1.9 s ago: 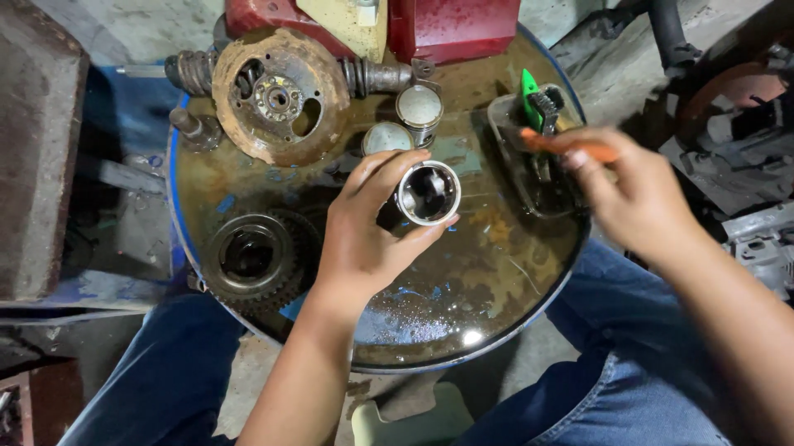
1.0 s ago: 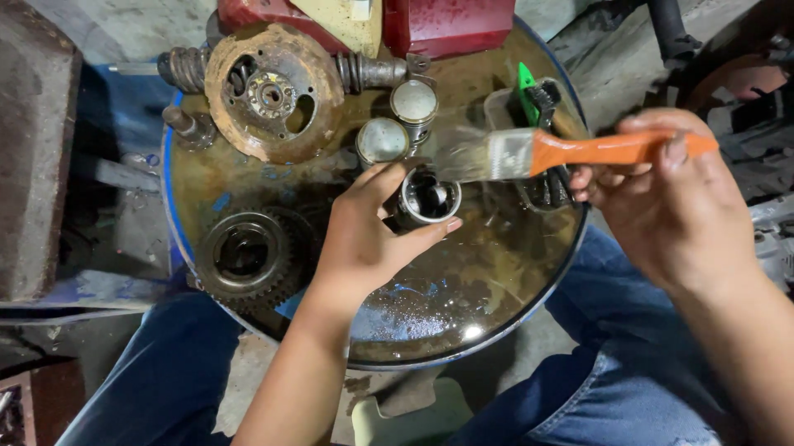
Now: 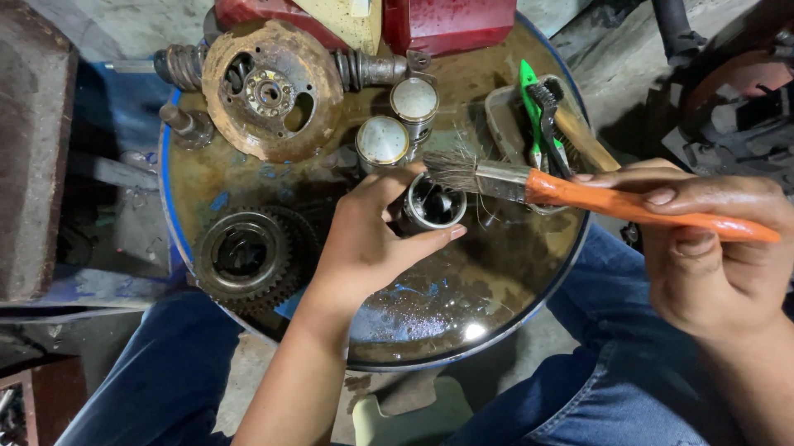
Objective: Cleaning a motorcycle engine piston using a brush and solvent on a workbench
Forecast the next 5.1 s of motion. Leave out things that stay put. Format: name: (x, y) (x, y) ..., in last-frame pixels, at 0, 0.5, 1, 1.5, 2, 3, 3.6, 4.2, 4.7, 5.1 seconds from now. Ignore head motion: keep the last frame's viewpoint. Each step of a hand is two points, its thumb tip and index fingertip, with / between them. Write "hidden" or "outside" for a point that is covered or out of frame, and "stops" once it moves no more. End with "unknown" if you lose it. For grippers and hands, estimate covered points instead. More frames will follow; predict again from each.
orange-handled paintbrush: (595, 201) (610, 202) (560, 205) (539, 201) (570, 203) (566, 206) (545, 221) (538, 221) (546, 213) (586, 139)
left hand: (458, 233)/(430, 177) (457, 232)/(436, 182) (458, 228)/(440, 173) (459, 234)/(439, 171) (458, 234)/(423, 211) (461, 236)/(427, 206) (459, 234)/(440, 171) stops
right hand: (692, 237)/(662, 201) (723, 242)/(690, 204) (623, 226)/(580, 204) (598, 220)/(571, 188) (631, 221)/(604, 197) (603, 223)/(580, 204) (566, 233)/(545, 217) (552, 240)/(532, 218) (569, 223)/(543, 206) (602, 140)/(587, 134)

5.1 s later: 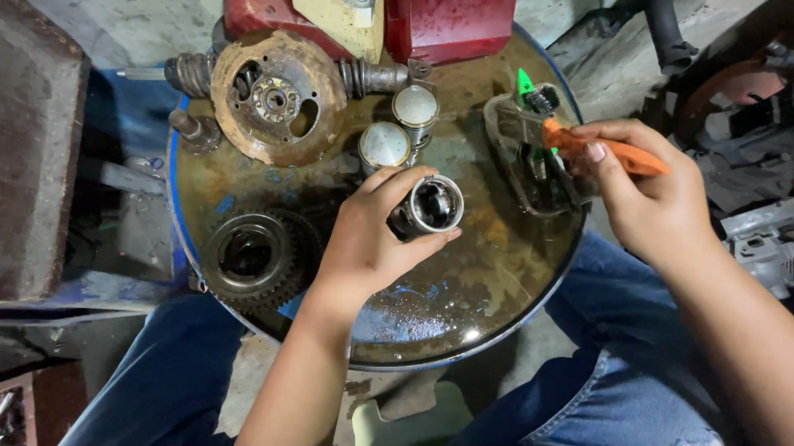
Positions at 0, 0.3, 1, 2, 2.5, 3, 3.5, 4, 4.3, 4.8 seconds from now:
orange-handled paintbrush: (581, 144) (554, 147) (531, 170) (561, 142) (614, 120) (607, 141) (621, 188) (623, 193) (620, 201) (615, 211)
left hand: (456, 234)/(436, 176) (456, 233)/(433, 177) (457, 233)/(434, 178) (453, 232)/(433, 176) (453, 231)/(432, 173) (457, 235)/(431, 173) (463, 243)/(442, 198) (466, 249)/(442, 208) (464, 249)/(447, 191) (463, 243)/(451, 185)
right hand: (595, 145)/(582, 139) (552, 166)/(546, 139) (525, 193)/(514, 153) (568, 150)/(554, 133) (662, 100)/(621, 110) (689, 117)/(621, 130) (721, 205)/(649, 179) (719, 234)/(650, 201) (712, 245)/(648, 209) (699, 253)/(642, 214)

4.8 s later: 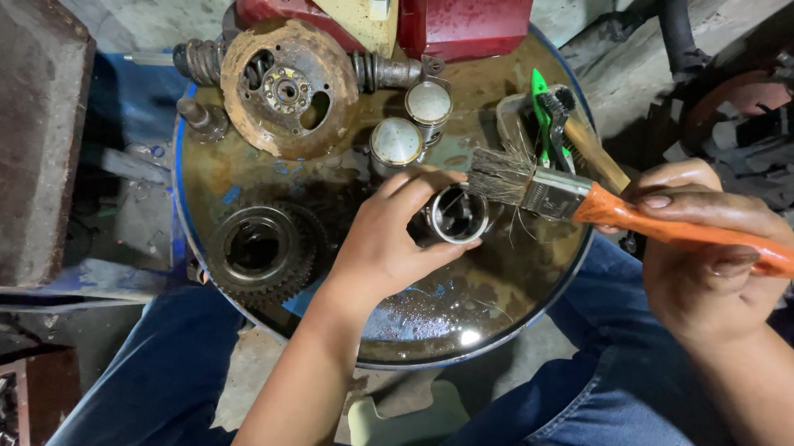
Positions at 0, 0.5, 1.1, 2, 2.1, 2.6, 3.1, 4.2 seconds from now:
silver metal piston: (453, 216) (447, 209) (444, 207) (467, 230) (471, 234) stops
orange-handled paintbrush: (633, 217) (628, 226) (609, 210) (533, 225) (542, 221) (525, 242) (546, 223) (532, 242)
left hand: (474, 244)/(464, 185) (464, 228)/(458, 175) (470, 230)/(454, 171) (484, 259)/(474, 191) (488, 260)/(478, 194) (470, 268)/(478, 198) (489, 259)/(481, 196) (477, 273)/(481, 199)
right hand: (721, 263)/(660, 222) (697, 267)/(643, 223) (669, 232)/(616, 200) (538, 204)/(527, 220) (550, 200)/(531, 211) (520, 231)/(512, 243) (552, 203)/(535, 218) (523, 230)/(514, 235)

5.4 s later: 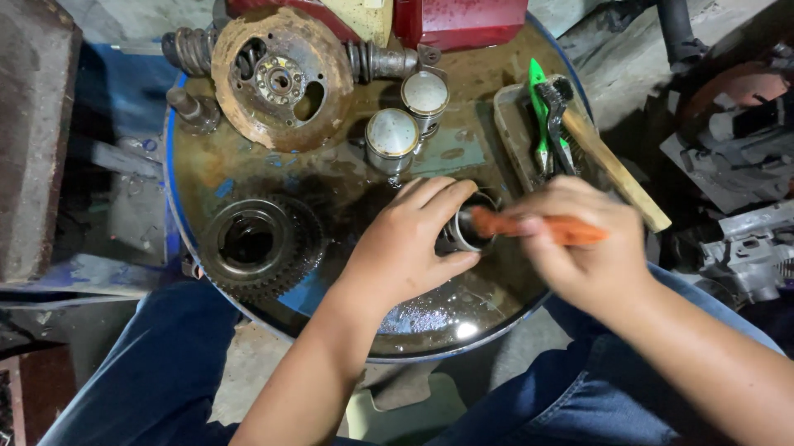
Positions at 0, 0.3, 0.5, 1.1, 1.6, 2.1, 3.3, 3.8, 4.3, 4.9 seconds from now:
orange-handled paintbrush: (527, 227) (528, 219) (532, 221) (524, 227) (526, 214) (517, 227) (535, 216) (518, 240) (519, 228) (520, 232)
left hand: (474, 256)/(475, 188) (474, 251)/(472, 186) (480, 252)/(469, 187) (466, 254)/(470, 188) (469, 245)/(463, 184) (459, 258)/(464, 190) (464, 249)/(465, 185) (451, 257)/(469, 191) (460, 249)/(463, 185) (455, 254)/(465, 187)
right hand: (523, 217)/(509, 217) (529, 209)/(515, 212) (536, 201)/(523, 220) (516, 217)/(504, 223) (528, 196)/(507, 191) (508, 210)/(495, 224) (539, 195)/(509, 204) (507, 235)/(484, 231) (519, 217)/(508, 236) (513, 226)/(497, 235)

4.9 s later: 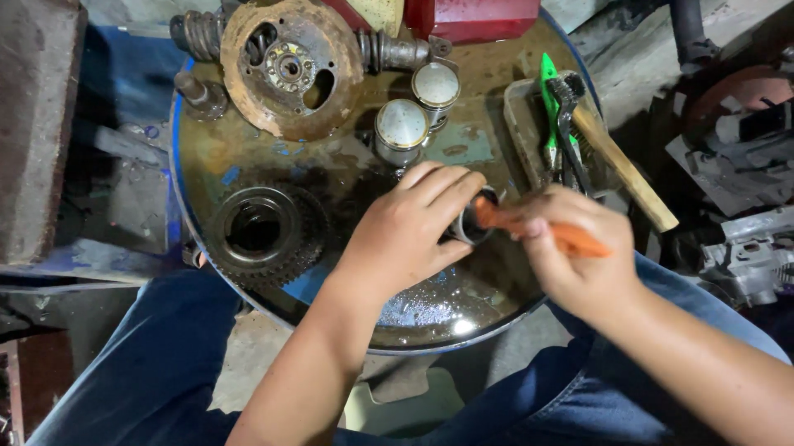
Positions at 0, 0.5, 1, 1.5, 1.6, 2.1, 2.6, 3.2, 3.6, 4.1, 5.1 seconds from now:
orange-handled paintbrush: (533, 228) (529, 234) (549, 226) (542, 221) (527, 235) (525, 237) (531, 229) (546, 210) stops
right hand: (528, 222)/(509, 231) (523, 226)/(515, 246) (549, 212)/(545, 249) (539, 210)/(534, 237) (516, 232)/(514, 243) (514, 229)/(541, 257) (525, 212)/(511, 241) (550, 184)/(520, 201) (547, 182)/(511, 206) (546, 173)/(514, 198) (545, 183)/(517, 201)

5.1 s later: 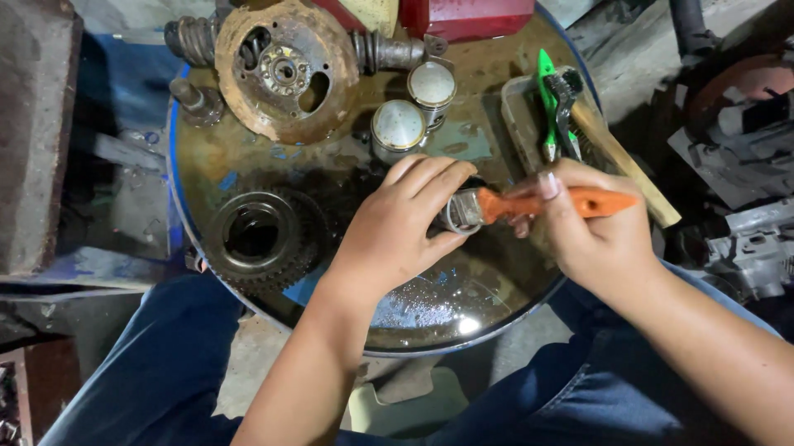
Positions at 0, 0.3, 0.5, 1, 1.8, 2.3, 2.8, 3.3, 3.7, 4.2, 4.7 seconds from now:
silver metal piston: (460, 207) (463, 206) (462, 208) (462, 207) (460, 209) (463, 208) (432, 181) (431, 180) (437, 192) (469, 230) (464, 230)
orange-handled paintbrush: (538, 204) (523, 220) (550, 198) (541, 207) (522, 214) (527, 207) (599, 155) (563, 135) (561, 139) (576, 58) (548, 39)
left hand: (465, 239)/(471, 173) (457, 242)/(470, 172) (465, 237)/(470, 170) (464, 238)/(470, 172) (462, 242)/(467, 174) (470, 237)/(471, 173) (450, 206)/(430, 148) (454, 203)/(430, 147) (453, 214)/(439, 156) (478, 261)/(480, 198) (473, 259)/(475, 200)
right hand: (542, 179)/(514, 198) (512, 209)/(511, 234) (554, 166)/(530, 197) (543, 180)/(522, 206) (512, 201)/(507, 233) (524, 188)/(506, 212) (638, 121)/(606, 151) (551, 149)/(552, 132) (548, 153)/(544, 132) (607, 17)/(580, 42) outside/(550, 27)

